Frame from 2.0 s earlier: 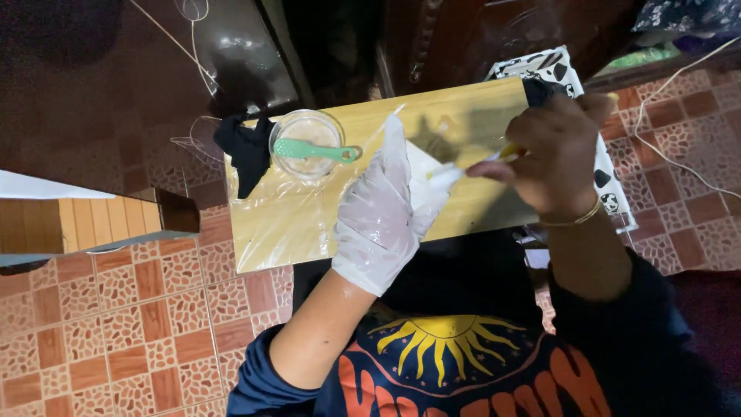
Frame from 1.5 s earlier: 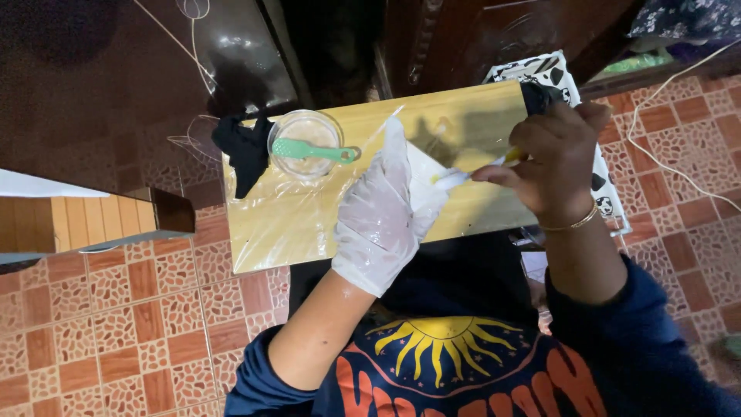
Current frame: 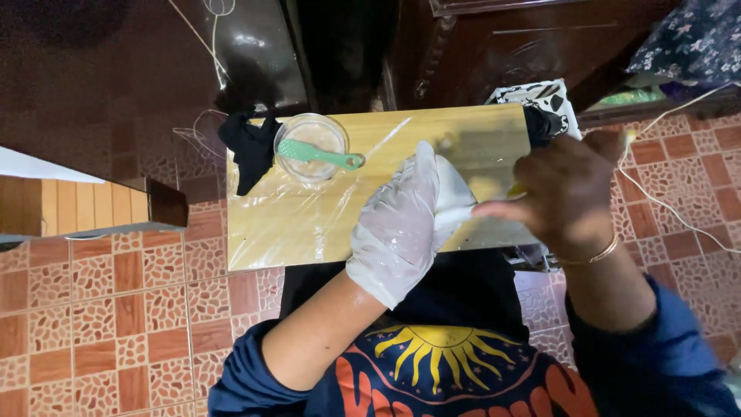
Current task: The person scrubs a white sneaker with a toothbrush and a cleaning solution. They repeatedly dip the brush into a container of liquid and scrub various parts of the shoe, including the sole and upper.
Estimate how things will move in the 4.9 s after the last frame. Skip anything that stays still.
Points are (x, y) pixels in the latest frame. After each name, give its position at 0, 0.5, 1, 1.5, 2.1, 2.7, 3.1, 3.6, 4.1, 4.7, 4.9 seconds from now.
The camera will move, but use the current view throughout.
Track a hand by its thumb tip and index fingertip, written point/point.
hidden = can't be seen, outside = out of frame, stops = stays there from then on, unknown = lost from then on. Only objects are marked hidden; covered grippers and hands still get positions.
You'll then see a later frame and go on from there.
white sneaker: (452, 195) (449, 198) (446, 202) (440, 211) (435, 219) (434, 221) (437, 231) (432, 233) stops
yellow and white toothbrush: (519, 189) (509, 181) (502, 174) (486, 181) (492, 165) (489, 156) (484, 167) (476, 184) (476, 198) (467, 194) (465, 179)
left hand: (450, 219)/(417, 148) (469, 215)/(419, 148) (463, 221)/(423, 152) (439, 227)/(429, 160) (423, 240)/(443, 150) (417, 250)/(438, 157) (429, 253)/(442, 165) (420, 255)/(438, 168) (419, 257)/(433, 172) (420, 258)/(430, 179) (424, 251)/(436, 174)
right hand: (471, 214)/(537, 192) (467, 206)/(528, 174) (466, 203)/(517, 164) (454, 221)/(497, 175) (462, 204)/(504, 166) (459, 206)/(491, 169) (454, 210)/(494, 170) (458, 215)/(486, 182) (458, 231)/(488, 196) (449, 224)/(482, 196) (449, 212)/(479, 190)

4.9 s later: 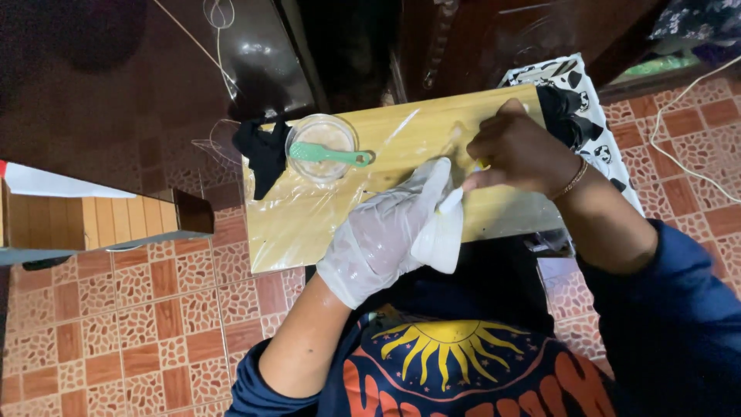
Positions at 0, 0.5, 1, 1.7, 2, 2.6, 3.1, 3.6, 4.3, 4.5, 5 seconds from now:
white sneaker: (440, 229) (445, 227) (422, 225) (429, 221) (424, 224) (406, 225) (388, 227) (414, 216) (420, 217) (425, 213) (425, 220)
yellow and white toothbrush: (477, 170) (481, 175) (475, 186) (471, 174) (478, 180) (457, 165) (382, 120) (461, 197) (471, 195) (474, 199) (470, 217)
left hand: (439, 245)/(444, 167) (446, 247)/(443, 178) (427, 226)/(411, 166) (442, 228)/(422, 186) (435, 224)/(417, 189) (402, 265)/(388, 214) (379, 260)/(377, 222) (402, 241)/(401, 204) (397, 234)/(398, 195) (395, 237)/(398, 199) (391, 236)/(399, 198)
right hand: (462, 205)/(493, 180) (463, 200)/(487, 179) (455, 208)/(482, 185) (456, 172)/(490, 181) (460, 185)/(486, 185) (447, 161)/(472, 170) (368, 126)/(372, 122) (453, 174)/(474, 193) (461, 179)/(481, 192) (458, 184)/(481, 201) (452, 199)/(473, 212)

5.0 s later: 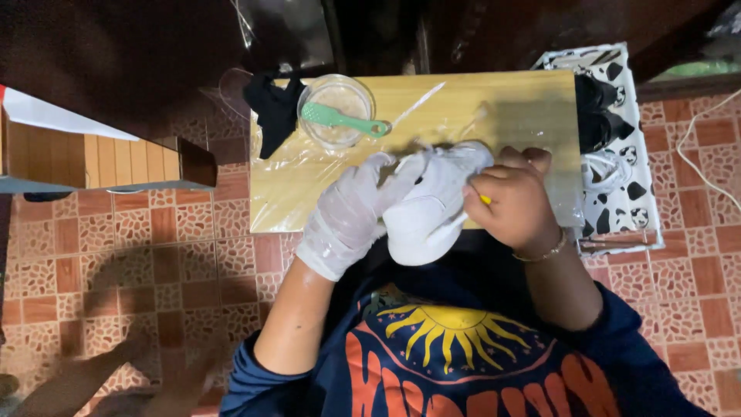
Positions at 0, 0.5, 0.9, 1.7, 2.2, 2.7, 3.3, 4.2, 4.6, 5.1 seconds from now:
white sneaker: (435, 197) (439, 185) (435, 186) (430, 176) (432, 170) (439, 163) (434, 165) (432, 166) (417, 174) (397, 183)
yellow and white toothbrush: (484, 199) (474, 178) (472, 187) (501, 172) (463, 198) (490, 174) (483, 186) (496, 165) (462, 113) (398, 71)
left hand: (398, 210)/(411, 170) (407, 200)/(405, 182) (443, 201)/(405, 200) (402, 151)/(380, 183) (395, 153)/(375, 185) (403, 150)/(381, 185) (401, 149)/(378, 183) (402, 151)/(385, 184) (382, 162)/(360, 194) (361, 166)/(334, 199)
right hand: (467, 178)/(488, 195) (460, 162)/(464, 174) (478, 158)/(485, 186) (479, 162)/(492, 180) (449, 183)/(458, 191) (467, 166)/(486, 182) (458, 177)/(482, 191) (465, 156)/(497, 171) (445, 96)/(469, 110) (369, 77)/(390, 75)

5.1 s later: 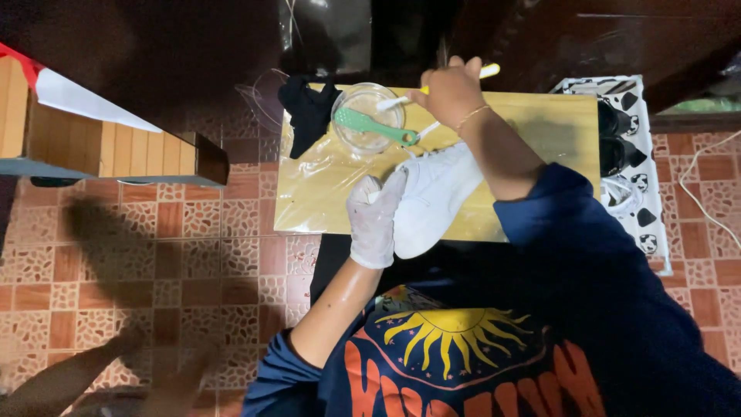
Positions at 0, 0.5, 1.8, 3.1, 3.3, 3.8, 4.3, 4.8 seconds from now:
white sneaker: (435, 195) (455, 181) (471, 178) (536, 157) (537, 155) (525, 156) (442, 182) (425, 194)
yellow and white toothbrush: (435, 88) (525, 170) (528, 203) (596, 167) (603, 161) (620, 130) (496, 183) (486, 192)
left hand: (400, 175)/(372, 205) (418, 166)/(397, 195) (449, 148)/(429, 179) (533, 130)/(511, 130) (534, 129)/(511, 129) (524, 121)/(494, 123) (409, 176)/(387, 184) (382, 189)/(363, 201)
right hand: (407, 91)/(426, 92) (500, 166)/(520, 182) (495, 201)/(526, 204) (539, 165)/(603, 162) (535, 169)/(604, 165) (546, 146)/(616, 140) (475, 175)/(489, 185) (458, 186)/(482, 189)

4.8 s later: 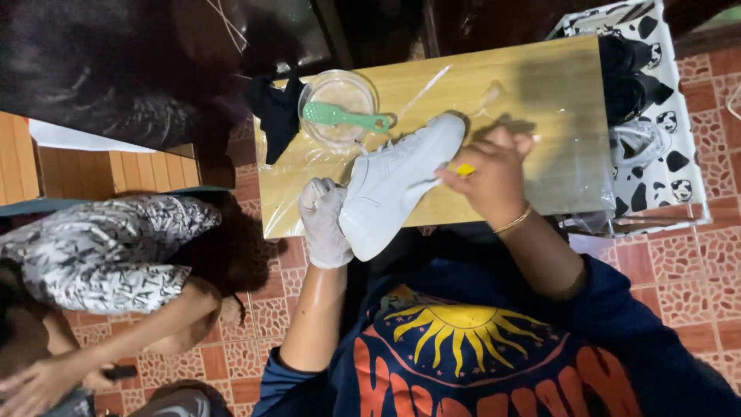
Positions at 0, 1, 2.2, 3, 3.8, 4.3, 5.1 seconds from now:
white sneaker: (397, 183) (391, 184) (390, 188) (404, 183) (403, 177) (408, 184) (414, 180)
yellow and white toothbrush: (464, 170) (495, 150) (390, 65) (517, 123) (488, 144) (515, 121) (514, 141)
left hand: (351, 184)/(332, 200) (341, 190)/(323, 206) (344, 195)/(332, 212) (348, 194)/(334, 210) (347, 194)/(337, 210) (350, 193)/(344, 210) (358, 187)/(348, 206)
right hand: (432, 169)/(461, 167) (466, 143)/(488, 148) (367, 76)/(380, 57) (497, 115)/(502, 123) (479, 129)/(488, 140) (503, 107)/(512, 124) (494, 122)/(498, 145)

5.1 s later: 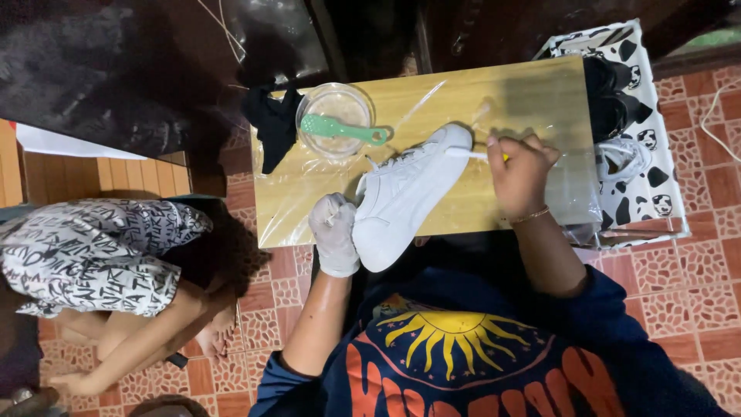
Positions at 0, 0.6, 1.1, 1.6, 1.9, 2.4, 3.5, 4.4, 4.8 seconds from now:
white sneaker: (408, 195) (424, 185) (426, 184) (447, 173) (449, 175) (449, 173) (447, 177) (436, 173) (439, 167)
yellow and white toothbrush: (504, 158) (441, 230) (477, 181) (506, 184) (510, 179) (553, 157) (513, 130) (509, 122) (512, 123)
left hand: (354, 202)/(344, 221) (367, 196)/(361, 216) (372, 197)/(366, 217) (394, 177)/(386, 199) (406, 187)/(397, 207) (423, 230)/(407, 211) (419, 212)/(396, 158) (403, 207)/(412, 199) (411, 207)/(410, 195)
right hand: (484, 139)/(489, 161) (430, 209)/(443, 210) (455, 174)/(475, 184) (476, 176)/(497, 186) (489, 168)/(504, 184) (548, 151)/(558, 164) (514, 134)/(515, 149) (500, 131)/(509, 139) (497, 126)/(504, 134)

